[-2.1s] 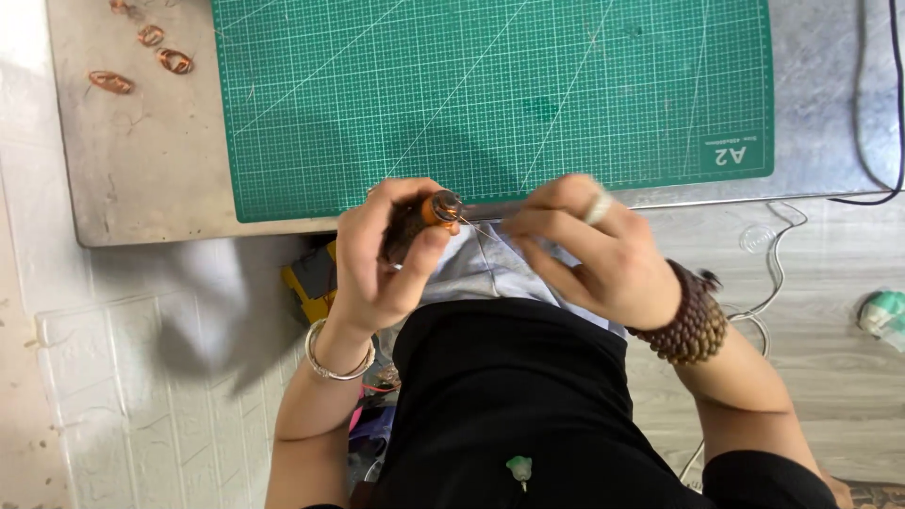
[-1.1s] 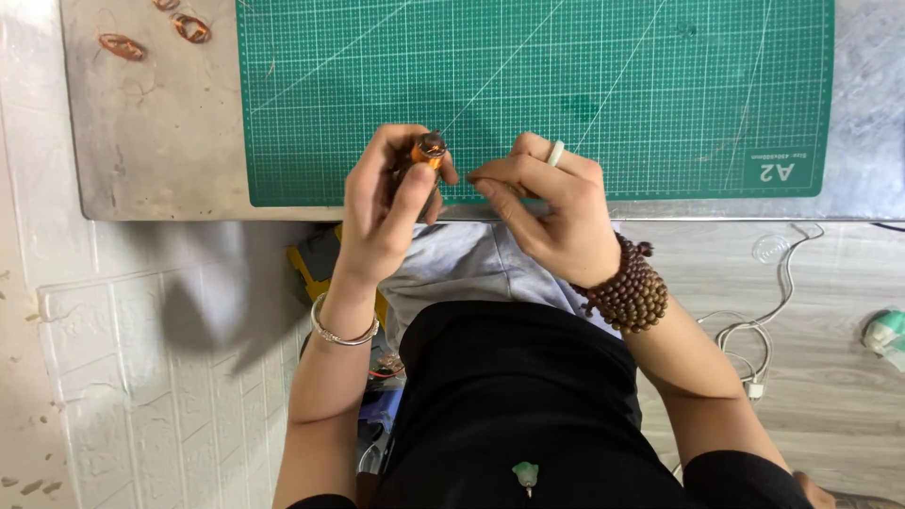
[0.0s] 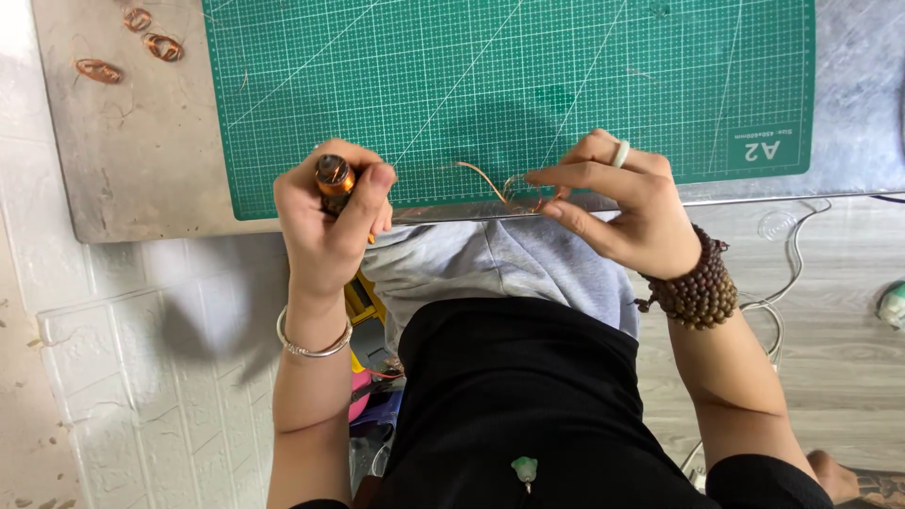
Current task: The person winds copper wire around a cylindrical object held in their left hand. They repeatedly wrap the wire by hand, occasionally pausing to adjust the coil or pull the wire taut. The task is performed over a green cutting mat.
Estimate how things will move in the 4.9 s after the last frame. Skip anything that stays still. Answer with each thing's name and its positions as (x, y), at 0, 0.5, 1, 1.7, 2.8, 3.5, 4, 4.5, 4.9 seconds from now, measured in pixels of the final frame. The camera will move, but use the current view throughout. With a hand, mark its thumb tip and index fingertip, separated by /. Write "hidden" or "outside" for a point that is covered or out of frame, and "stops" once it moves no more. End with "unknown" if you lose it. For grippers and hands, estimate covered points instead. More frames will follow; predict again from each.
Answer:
copper-wound cylindrical motor rotor: (335, 182) (365, 235) (463, 307) (410, 270) (364, 271) (421, 251) (437, 236) (486, 240) (500, 260)
thin copper wire strand: (518, 194) (507, 202) (520, 187) (546, 235) hidden (480, 246) (485, 244) (496, 250) (506, 255)
left hand: (387, 167)/(392, 184) (428, 217)/(423, 227) (507, 299)/(504, 297) (465, 257)/(461, 266) (420, 258)/(411, 266) (447, 259)/(442, 237) (467, 243)/(450, 201) (500, 252)/(481, 216) (518, 263)/(484, 237)
right hand: (540, 206)/(533, 183) (527, 213)/(517, 205) (544, 177)/(513, 173) (543, 267)/(557, 224) (544, 229)/(541, 194) (496, 247)/(497, 243) (499, 252)/(497, 246) (507, 252)/(495, 234) (518, 239)/(517, 233)

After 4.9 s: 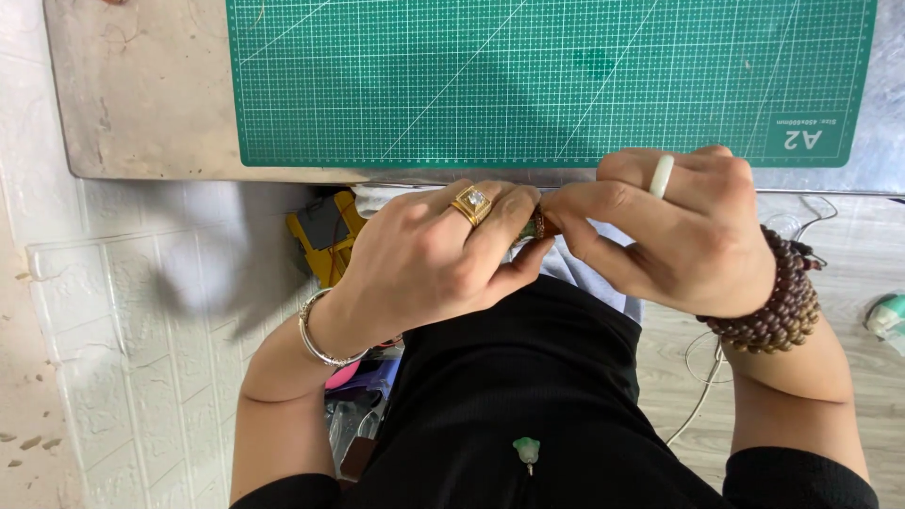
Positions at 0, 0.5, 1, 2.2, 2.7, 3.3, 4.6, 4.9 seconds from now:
copper-wound cylindrical motor rotor: (533, 225) (553, 260) (479, 224) (504, 234) (541, 243) (543, 237) (539, 254) (538, 249)
thin copper wire strand: (541, 220) (556, 227) hidden (619, 204) (609, 219) (592, 221) (605, 228) (586, 234)
left hand: (552, 230)/(519, 199) (561, 267)/(535, 230) (514, 236)/(503, 191) (531, 246)/(526, 207) (568, 259)/(567, 219) (564, 251)/(573, 219) (551, 264)/(564, 243) (553, 258)/(563, 242)
right hand: (556, 204)/(555, 197) (555, 217)/(557, 214) (557, 200)/(557, 183) (629, 212)/(637, 200) (620, 207)/(642, 206) (596, 213)/(612, 219) (608, 226)/(617, 238) (604, 231)/(597, 234)

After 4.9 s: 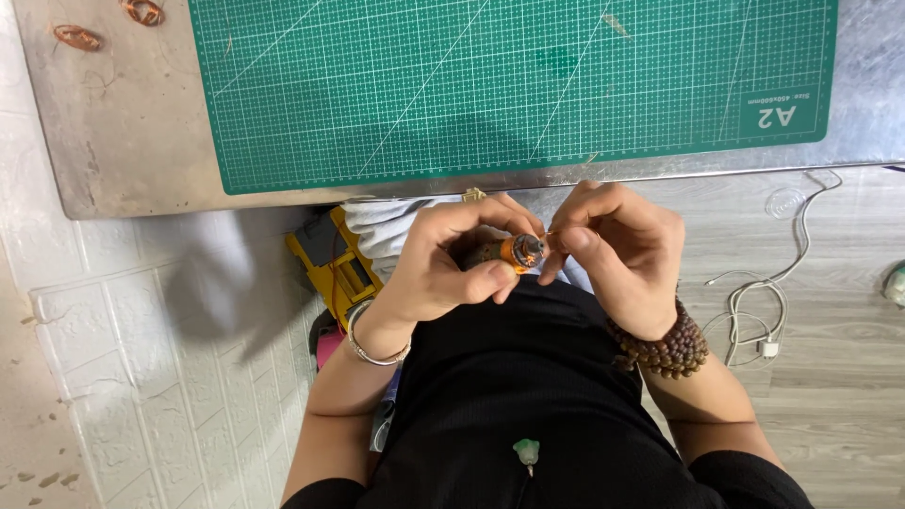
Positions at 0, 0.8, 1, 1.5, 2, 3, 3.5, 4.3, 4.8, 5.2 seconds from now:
copper-wound cylindrical motor rotor: (506, 254) (489, 263) (488, 257) (481, 242) (479, 245) (469, 246) (483, 235) (455, 205) (451, 207) (443, 215)
thin copper wire strand: (553, 235) (571, 230) (580, 203) (557, 190) (549, 202) (532, 230) (551, 216) (513, 180) (512, 176) (501, 187)
left hand: (520, 263)/(532, 245) (482, 266)/(521, 245) (481, 266)/(514, 242) (481, 249)/(502, 217) (477, 241)/(513, 221) (465, 245)/(496, 219) (488, 241)/(511, 222) (461, 202)/(485, 194) (458, 197)/(479, 181) (446, 205)/(468, 193)
right hand: (570, 231)/(567, 234) (552, 203)/(543, 192) (585, 176)/(571, 160) (562, 200)/(563, 182) (567, 202)/(557, 200) (646, 237)/(626, 242) (598, 216)/(588, 189) unknown

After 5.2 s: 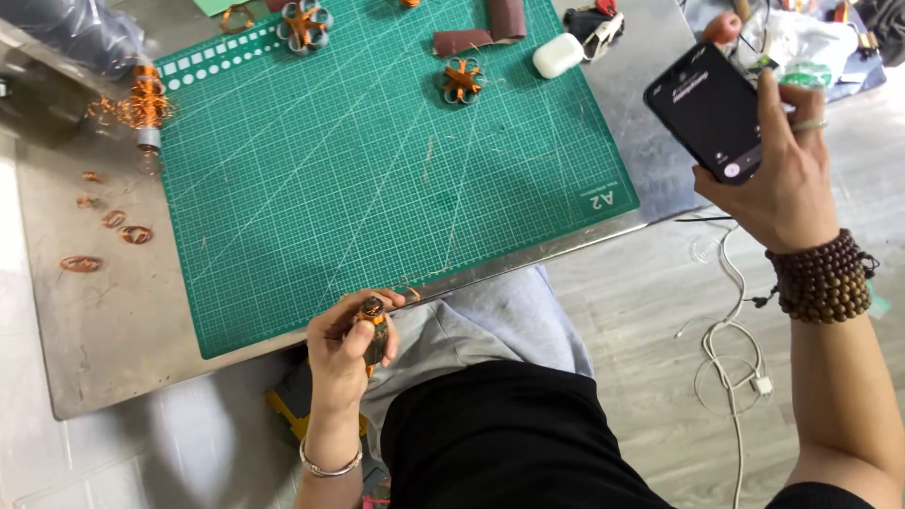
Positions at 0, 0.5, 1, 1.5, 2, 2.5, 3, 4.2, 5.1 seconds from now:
copper-wound cylindrical motor rotor: (372, 327) (381, 325) (381, 331) (397, 325) (389, 320) stops
thin copper wire strand: (412, 296) (421, 295) (426, 296) (437, 293) (427, 291) stops
black smartphone: (710, 113) (705, 154) (694, 162) (688, 160) (688, 160) (688, 160) (689, 158) (673, 157) (673, 157)
left hand: (371, 319)/(390, 306) (377, 318)/(396, 303) (379, 325)/(398, 310) (396, 318)/(415, 303) (390, 317)/(409, 301) stops
right hand: (702, 175)/(767, 66) (705, 206)/(751, 111) (703, 201)/(747, 123) (594, 281)/(594, 262) (485, 282)/(478, 259) (733, 195)/(766, 151) (724, 171)/(737, 161) (652, 232)/(680, 185) (644, 219)/(674, 176)

